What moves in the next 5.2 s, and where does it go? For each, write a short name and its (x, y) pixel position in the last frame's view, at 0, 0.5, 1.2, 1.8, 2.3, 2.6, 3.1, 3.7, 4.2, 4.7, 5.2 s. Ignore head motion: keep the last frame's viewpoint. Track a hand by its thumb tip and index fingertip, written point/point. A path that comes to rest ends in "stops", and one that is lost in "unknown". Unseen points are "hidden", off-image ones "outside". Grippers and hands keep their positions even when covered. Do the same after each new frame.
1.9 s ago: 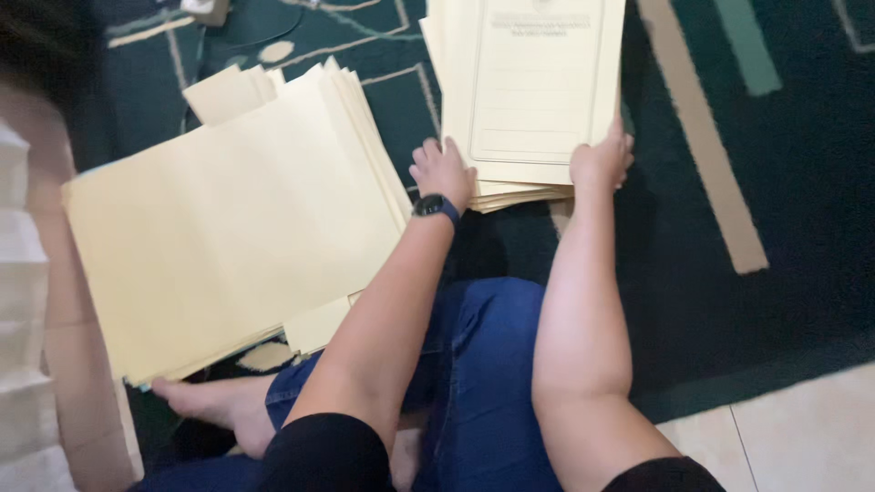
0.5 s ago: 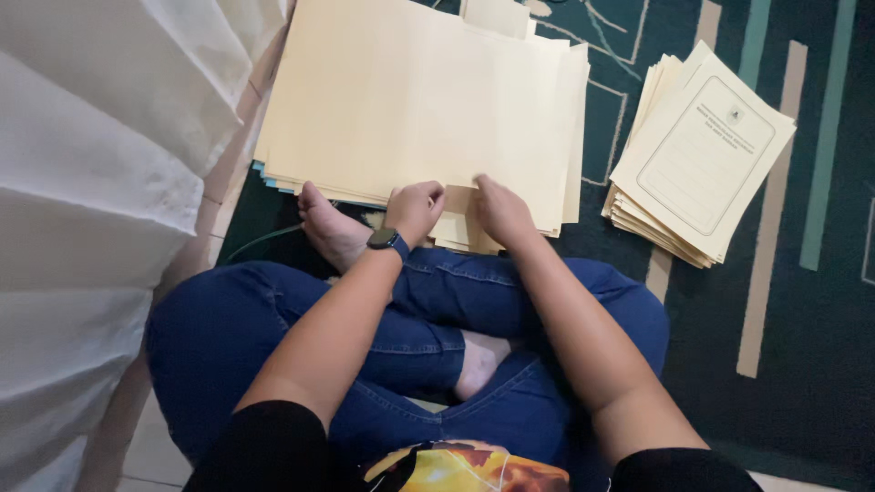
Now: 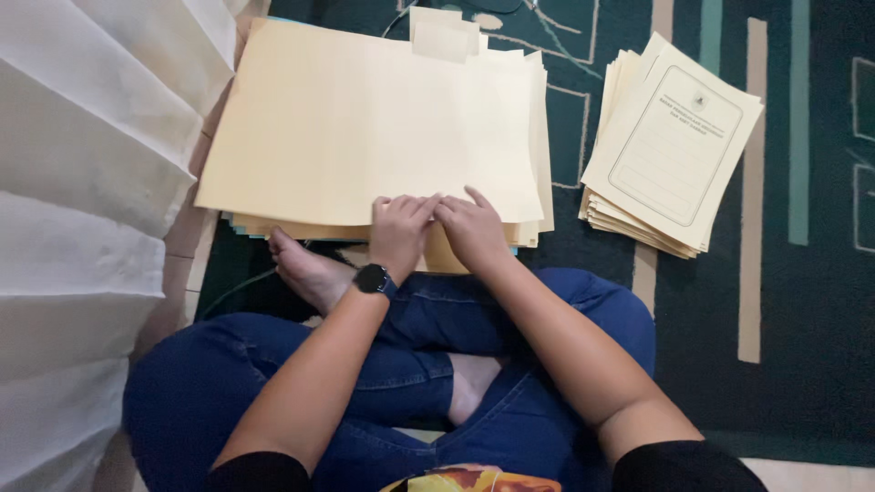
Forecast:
cream printed paper folder: (376, 126) (360, 116) (417, 174) (427, 148) (425, 176) (418, 179) (425, 170) (489, 106) (478, 118) (662, 147) (674, 150)
left hand: (431, 224)/(440, 199) (406, 196)/(422, 182) (417, 195)/(433, 196) (335, 115)/(327, 118) (403, 156)/(397, 124) (398, 164)/(384, 129) (390, 238)/(406, 202) (361, 167)/(369, 156) (419, 168)/(399, 149) (600, 161)/(569, 137) (465, 205)/(473, 180)
right hand: (440, 215)/(435, 213) (489, 193)/(479, 165) (565, 163)/(596, 129) (528, 159)/(540, 143) (404, 168)/(406, 136) (482, 168)/(510, 137) (517, 188)/(522, 173) (507, 162)/(510, 120) (543, 168)/(546, 156) (700, 218)/(720, 205) (647, 136)/(680, 109)

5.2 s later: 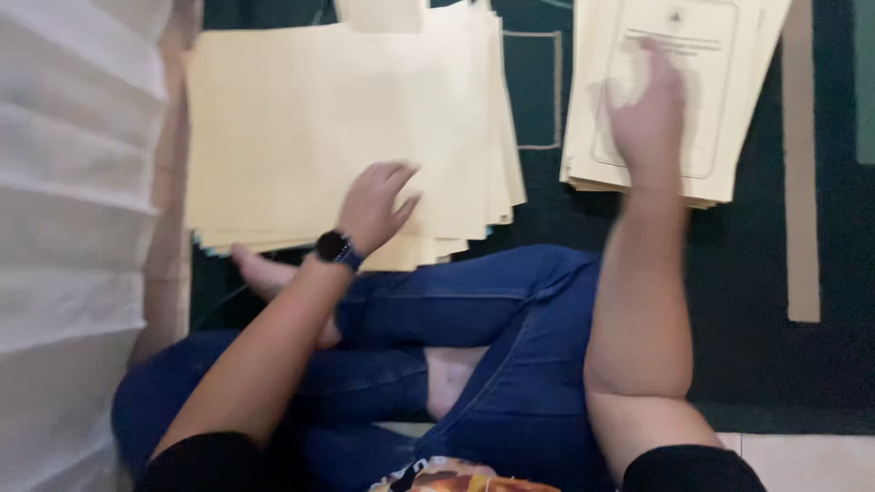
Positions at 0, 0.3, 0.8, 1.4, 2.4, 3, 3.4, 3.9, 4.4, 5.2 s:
cream printed paper folder: (342, 126) (346, 128) (327, 137) (329, 123) (373, 154) (374, 164) (365, 158) (390, 146) (671, 58) (679, 88)
left hand: (416, 197)/(419, 168) (385, 269)/(393, 221) (376, 187)/(381, 191) (346, 200)/(362, 182) (214, 164)/(213, 158) (342, 153)/(334, 117) (360, 205)/(339, 153) (303, 219)/(322, 192) (575, 97)/(577, 78) (384, 268)/(376, 227)
right hand: (605, 81)/(643, 38) (404, 276)/(392, 227) (392, 243)/(374, 189) (459, 160)/(491, 91) (466, 144)/(460, 130) (346, 163)/(331, 130) (426, 164)/(449, 124) (494, 101)/(488, 94) (724, 129)/(739, 115) (478, 134)/(491, 87)

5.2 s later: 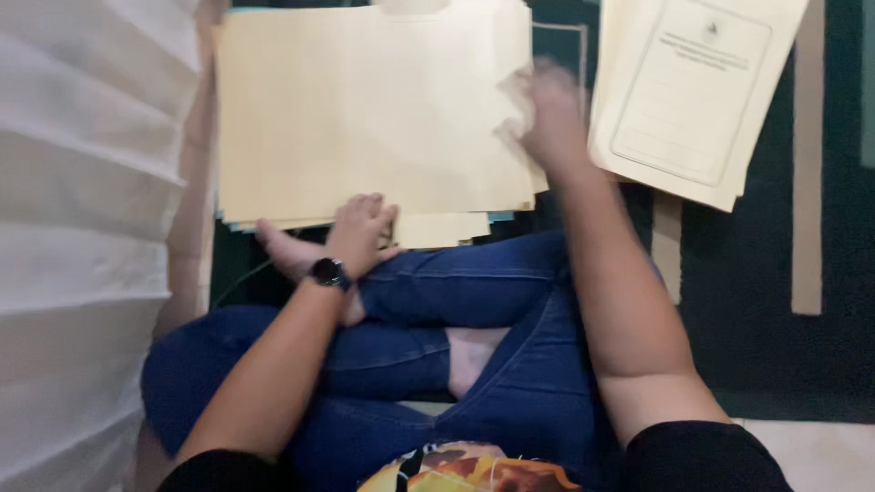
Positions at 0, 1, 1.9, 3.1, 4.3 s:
cream printed paper folder: (376, 112) (315, 111) (355, 133) (395, 158) (708, 74)
left hand: (403, 252)/(396, 212) (372, 174)/(385, 159) (365, 188)/(371, 189) (351, 138)/(330, 106) (605, 103)/(601, 83)
right hand: (502, 123)/(517, 77) (502, 148)/(564, 78) (561, 103)/(551, 78) (434, 96)/(447, 61) (766, 126)/(802, 102)

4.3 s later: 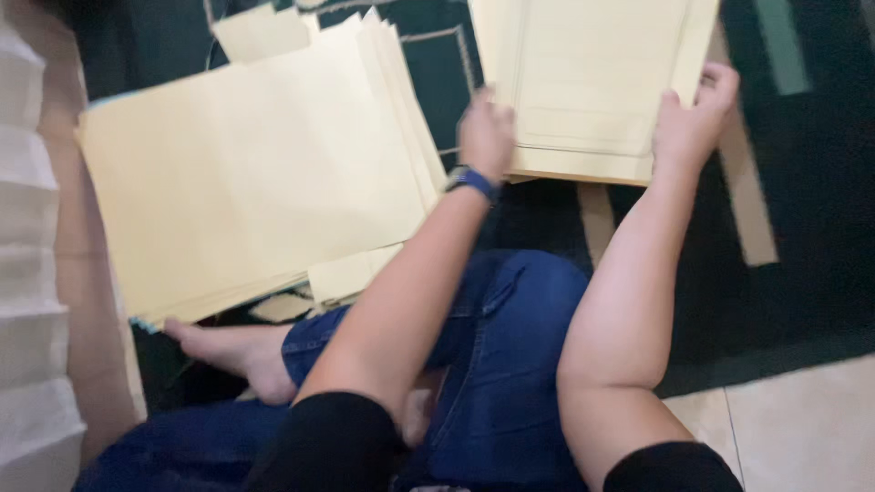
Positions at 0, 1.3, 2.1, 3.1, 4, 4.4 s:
cream printed paper folder: (595, 61) (569, 74) stops
cream printed paper folder: (253, 178) (227, 177) (223, 191) (302, 205) (304, 202) (319, 209)
left hand: (505, 109)/(496, 87) (345, 258)/(315, 213) (263, 271)/(270, 261) (199, 225)/(131, 224) (319, 258)/(298, 216) (264, 273)/(271, 251)
right hand: (674, 98)/(702, 67) (336, 227)/(329, 229) (388, 192)/(357, 190) (380, 159)/(385, 129) (382, 205)/(405, 153) (427, 149)/(413, 137)

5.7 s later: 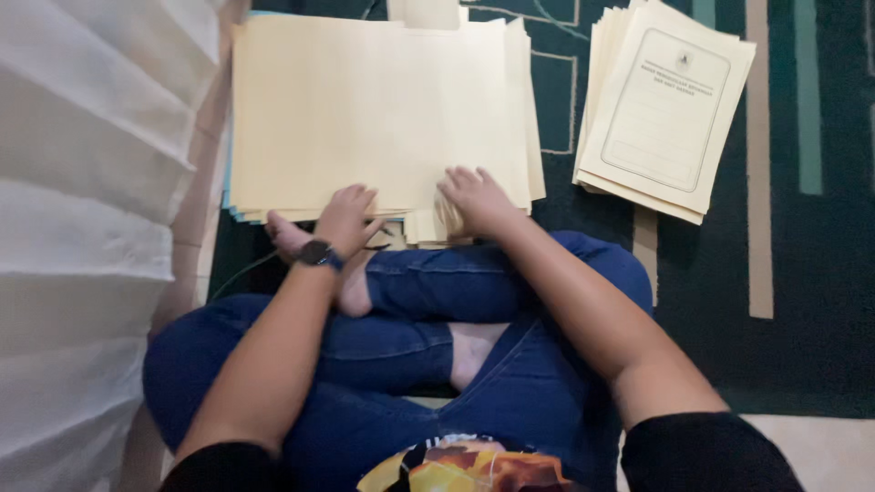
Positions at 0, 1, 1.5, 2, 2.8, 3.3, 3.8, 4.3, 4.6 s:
cream printed paper folder: (380, 116) (361, 108) (356, 101) (387, 118) (398, 155) (415, 163) (415, 161) (453, 131) (573, 39)
left hand: (382, 221)/(377, 193) (404, 180)/(414, 155) (404, 158)/(417, 153) (417, 171)/(430, 157) (326, 138)/(269, 112) (364, 114)/(370, 89) (438, 218)/(431, 165) (375, 200)/(395, 173) (503, 124)/(498, 95)
right hand: (452, 242)/(441, 186) (442, 177)/(441, 177) (480, 145)/(472, 115) (574, 130)/(560, 116) (493, 144)/(510, 121) (386, 127)/(383, 86) (467, 126)/(495, 97) (545, 118)/(536, 108) (652, 142)/(683, 102)

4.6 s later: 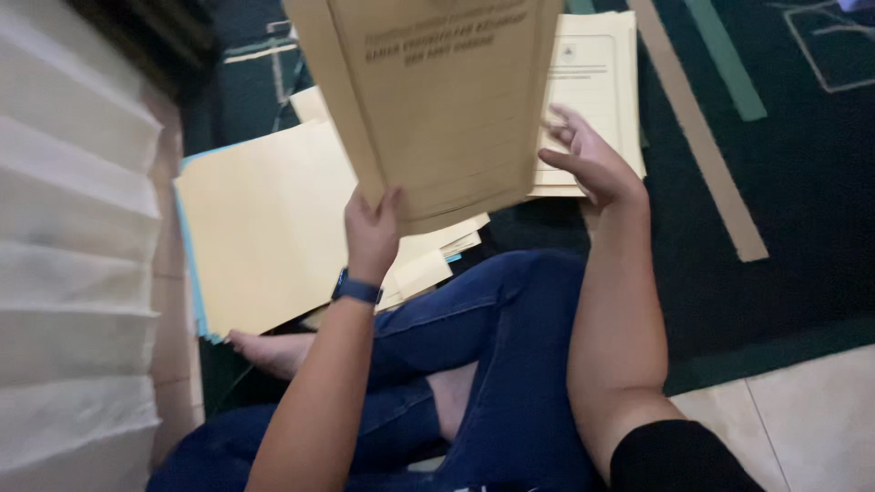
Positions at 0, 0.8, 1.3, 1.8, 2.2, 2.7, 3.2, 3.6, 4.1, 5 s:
cream printed paper folder: (437, 89) (554, 104) (574, 104) stops
cream printed paper folder: (287, 219) (287, 219) (287, 219) (272, 233) (274, 212) (248, 214) (247, 229) (269, 240) (275, 220) (354, 231)
left hand: (394, 186)/(382, 163) (466, 183)/(461, 158) (376, 289)/(360, 265) (387, 286)/(370, 238) (349, 257)/(351, 250) (324, 251)/(329, 235) (351, 266)/(361, 256) (291, 272)/(296, 265) (174, 274)/(178, 272) (275, 233)/(259, 235)
right hand: (532, 155)/(552, 107) (613, 146)/(668, 130) (435, 303)/(407, 246) (417, 244)/(414, 233) (381, 258)/(380, 253) (403, 208)/(390, 163) (410, 206)/(389, 203) (451, 197)/(415, 169) (488, 154)/(480, 127) (450, 190)/(449, 171)

